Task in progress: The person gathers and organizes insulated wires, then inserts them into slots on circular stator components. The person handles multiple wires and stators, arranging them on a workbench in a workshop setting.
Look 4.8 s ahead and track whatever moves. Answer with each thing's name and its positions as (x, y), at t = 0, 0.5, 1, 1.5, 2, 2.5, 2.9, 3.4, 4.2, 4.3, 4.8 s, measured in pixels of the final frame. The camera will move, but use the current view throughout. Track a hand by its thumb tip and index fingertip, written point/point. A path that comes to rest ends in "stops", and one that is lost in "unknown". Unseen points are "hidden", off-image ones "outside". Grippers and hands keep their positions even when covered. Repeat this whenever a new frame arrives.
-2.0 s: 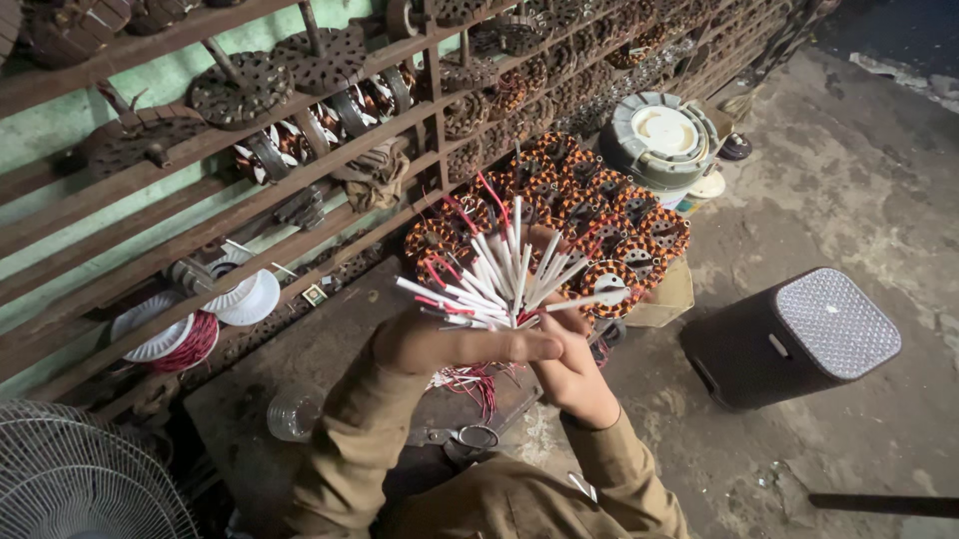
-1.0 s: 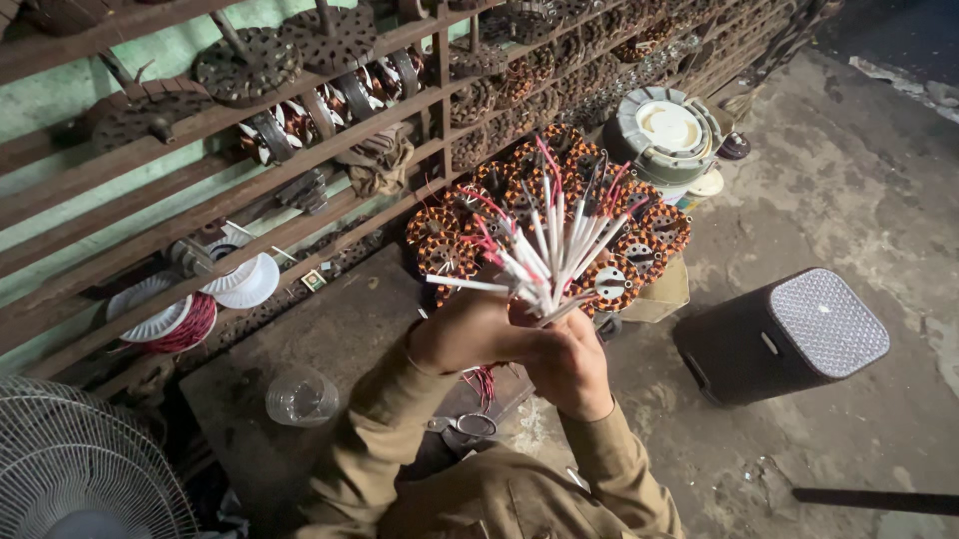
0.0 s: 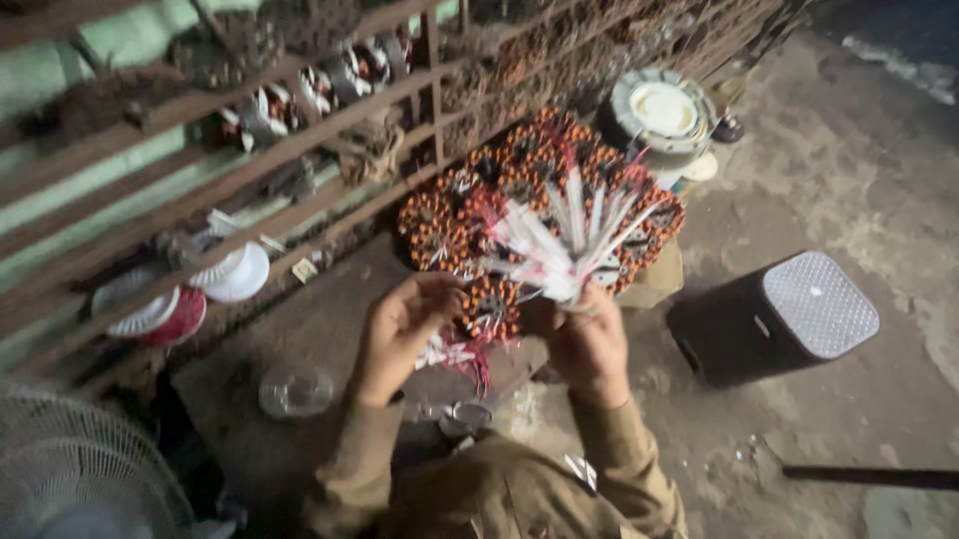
bundle of white-sleeved red and black wires: (566, 258) (676, 268) (699, 289) (569, 270) (526, 272) (485, 274) (467, 278) (479, 272) (607, 258) (623, 270) (672, 306)
left hand: (450, 309)/(453, 285) (426, 325)/(421, 327) (439, 320)/(435, 324) (413, 325)/(382, 292) (416, 328)/(379, 276) (437, 314)/(420, 269) (433, 291)/(406, 249) (458, 303)/(426, 261) (408, 289)/(406, 281) (422, 316)/(414, 315) (437, 320)/(429, 328)
right hand: (580, 295)/(559, 311) (676, 313)/(651, 339) (704, 344)/(673, 369) (590, 301)/(569, 329) (545, 312)/(531, 337) (502, 306)/(483, 294) (488, 306)/(476, 327) (496, 306)/(478, 314) (620, 299)/(590, 318) (643, 307)/(611, 325) (688, 344)/(655, 359)

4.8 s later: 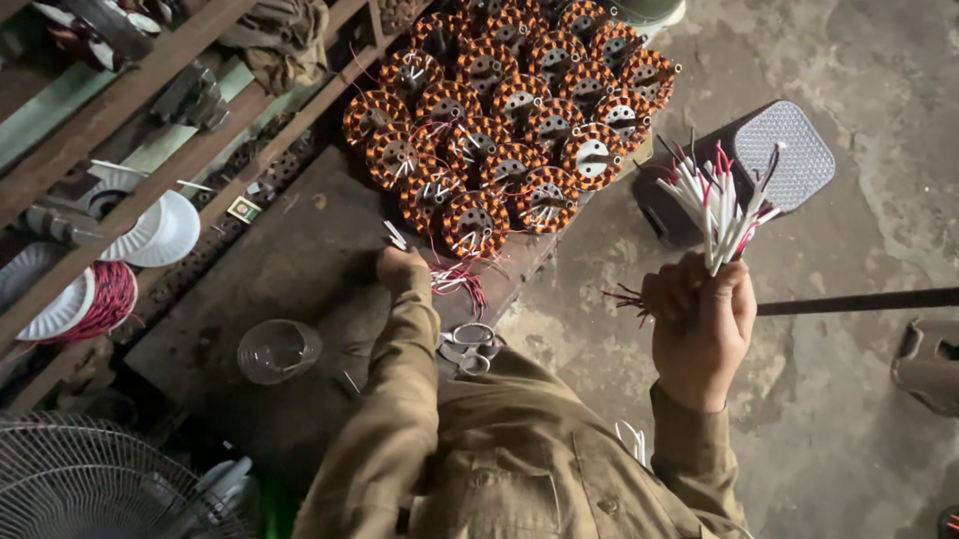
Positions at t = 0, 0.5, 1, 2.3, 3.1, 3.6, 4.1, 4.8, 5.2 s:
bundle of white-sleeved red and black wires: (721, 225) (650, 186) (476, 179) (596, 180) (495, 190) (520, 181) (603, 197) (486, 194) (500, 189)
pair of white-sleeved red wires: hidden (376, 232) (368, 213) hidden hidden hidden hidden hidden hidden
left hand: (412, 240)/(404, 249) (384, 226)/(373, 219) (393, 233)/(378, 216) (411, 231)/(396, 242) (482, 239)/(476, 229) (455, 221)/(459, 212) (418, 252)/(405, 256) (437, 252)/(419, 233) (496, 240)/(484, 224)
right hand: (743, 270)/(698, 285) (670, 226)/(641, 250) (492, 216)/(478, 224) (610, 216)/(587, 239) (511, 221)/(502, 230) (550, 208)/(529, 229) (627, 221)/(606, 248) (506, 218)/(497, 241) (518, 217)/(506, 233)

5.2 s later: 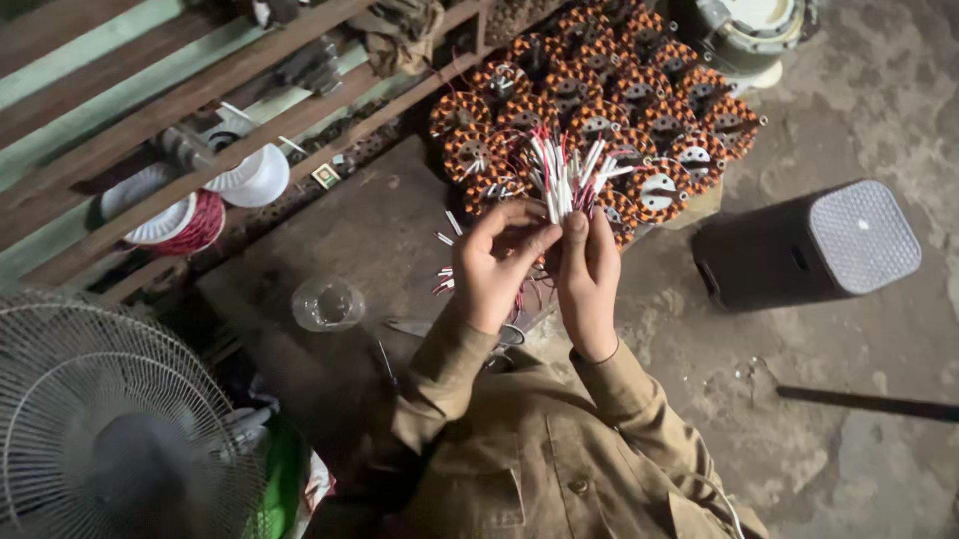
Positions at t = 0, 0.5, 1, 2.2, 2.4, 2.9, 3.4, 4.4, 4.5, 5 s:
bundle of white-sleeved red and black wires: (566, 187) (661, 217) (687, 220) (582, 196) (579, 196) (652, 192) (674, 211) (640, 193) (662, 196) (714, 219)
pair of white-sleeved dark wires: (451, 226) (451, 226) (451, 226) (451, 226) (451, 226) (451, 226) (434, 215) hidden hidden hidden
left hand: (553, 234)/(544, 218) (461, 232)/(449, 249) (446, 223)/(433, 225) (564, 253)/(553, 249) (564, 244)/(554, 237) (455, 218)/(444, 223) (452, 224)/(440, 235) (586, 275)/(598, 249) (577, 291)/(588, 264) (496, 273)/(495, 261)
right hand: (578, 215)/(563, 230) (678, 239)/(656, 269) (705, 245)/(678, 268) (588, 236)/(582, 229) (586, 231)/(578, 242) (668, 223)/(640, 238) (679, 246)/(655, 244) (636, 231)/(636, 232) (666, 231)/(654, 242) (718, 251)/(701, 256)

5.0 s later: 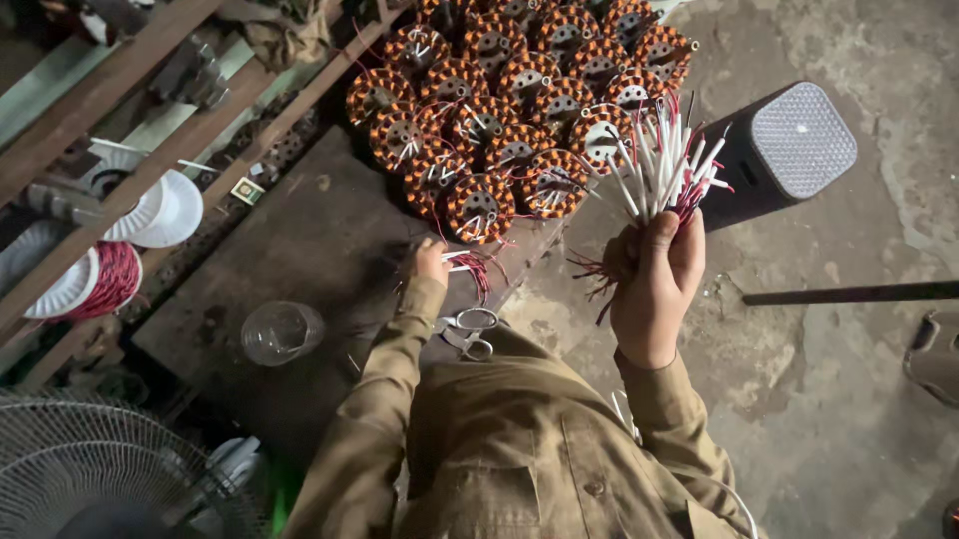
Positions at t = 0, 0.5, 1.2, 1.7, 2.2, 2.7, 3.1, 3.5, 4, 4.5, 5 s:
bundle of white-sleeved red and black wires: (661, 180) (619, 178) (542, 180) (560, 194) (550, 193) (481, 184) (500, 194) (629, 131) (593, 144) (494, 156) (531, 136)
single white-sleeved wire: (454, 255) (442, 237) (475, 255) (477, 235) hidden hidden hidden hidden hidden hidden hidden
left hand: (455, 255)/(452, 244) (432, 241)/(429, 232) (459, 263)/(446, 241) (499, 246)/(500, 235) (518, 250)/(514, 231) (475, 233)/(414, 182) (482, 248)/(428, 174) (446, 253)/(448, 263) (438, 249)/(445, 260) (488, 199)/(483, 196) (434, 243)/(425, 231)
right hand: (670, 214)/(654, 221) (621, 214)/(611, 211) (549, 218)/(545, 211) (572, 233)/(561, 205) (551, 242)/(549, 233) (484, 246)/(493, 240) (502, 252)/(495, 252) (624, 172)/(613, 188) (600, 182)/(583, 187) (513, 196)/(500, 197) (549, 173)/(542, 189)

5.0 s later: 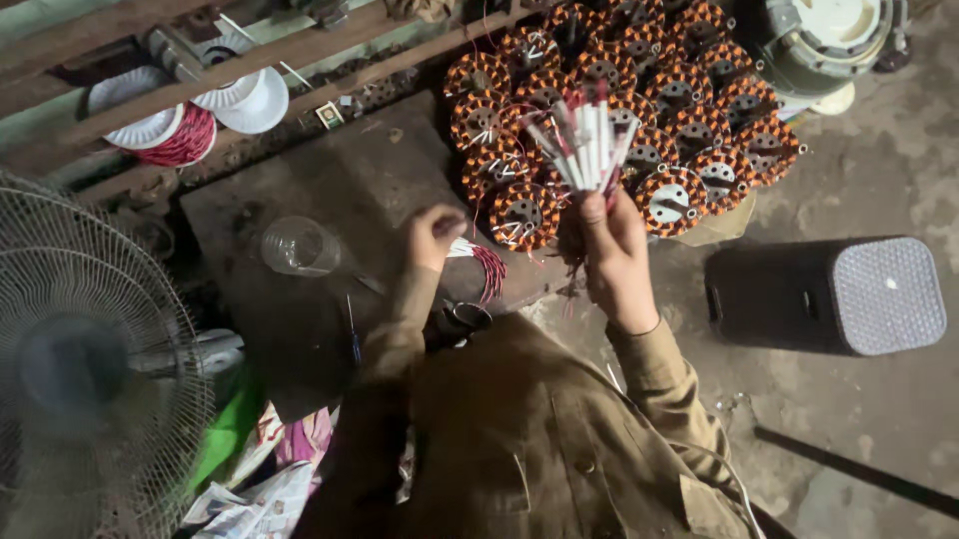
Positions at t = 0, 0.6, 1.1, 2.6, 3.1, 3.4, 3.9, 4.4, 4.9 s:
bundle of white-sleeved red and black wires: (587, 157) (613, 190) (592, 175) (591, 178) (605, 177) (587, 175) (515, 177) (507, 172) (554, 173)
left hand: (467, 228)/(463, 214) (463, 234)/(466, 236) (451, 238)/(453, 234) (440, 246)/(433, 231) (447, 240)/(450, 236) (437, 232)/(444, 223) (440, 207)/(439, 195) (440, 220)/(429, 201) (434, 268)/(435, 266)
right hand: (590, 198)/(578, 212) (615, 220)/(601, 232) (596, 208)/(584, 224) (592, 206)/(578, 217) (605, 206)/(592, 223) (588, 204)/(577, 217) (525, 199)/(508, 206) (523, 194)/(508, 212) (560, 199)/(548, 215)

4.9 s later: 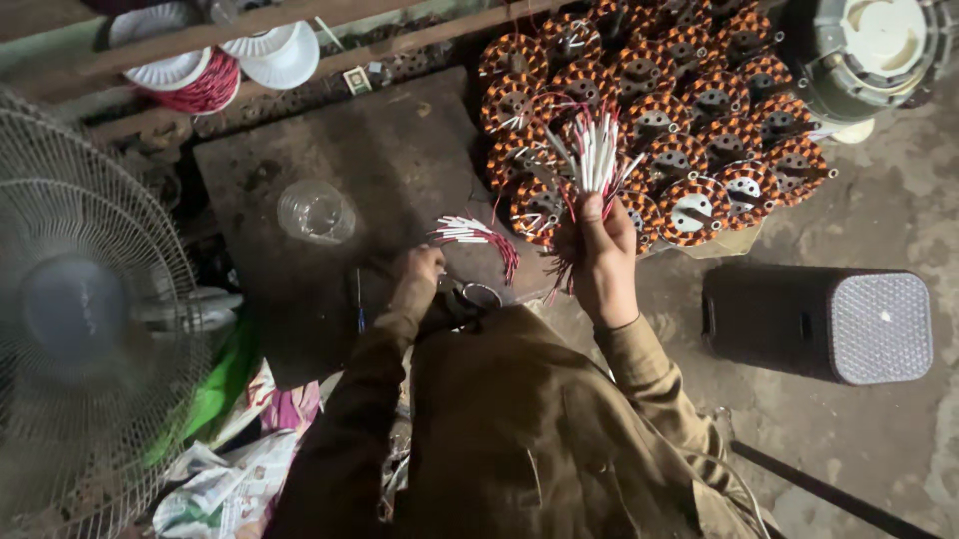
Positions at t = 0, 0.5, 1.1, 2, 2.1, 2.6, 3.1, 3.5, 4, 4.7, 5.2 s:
bundle of white-sleeved red and black wires: (595, 168) (620, 171) (655, 215) (798, 315) (810, 326) (820, 338) (836, 356) (833, 360) (832, 361) (823, 353) (804, 341)
single white-sleeved wire: hidden hidden hidden (632, 241) (639, 249) (651, 255) (661, 256) (660, 264) (657, 267) (657, 262) (699, 310)
left hand: (447, 250)/(448, 248) (456, 247)/(456, 245) (468, 238)/(466, 233) (606, 231)/(606, 215) (613, 239)/(615, 219) (626, 245)/(630, 229) (641, 244)/(645, 230) (639, 250)/(649, 235) (634, 253)/(642, 234) (636, 252)/(636, 232) (699, 310)/(704, 265)
right hand: (597, 195)/(582, 210) (617, 206)/(597, 217) (644, 245)/(623, 249) (770, 344)/(744, 339) (779, 353)/(751, 345) (787, 367)/(771, 345) (799, 383)/(779, 367) (796, 387)/(773, 367) (797, 389)/(772, 373) (789, 382)/(766, 363) (768, 365)/(753, 344)

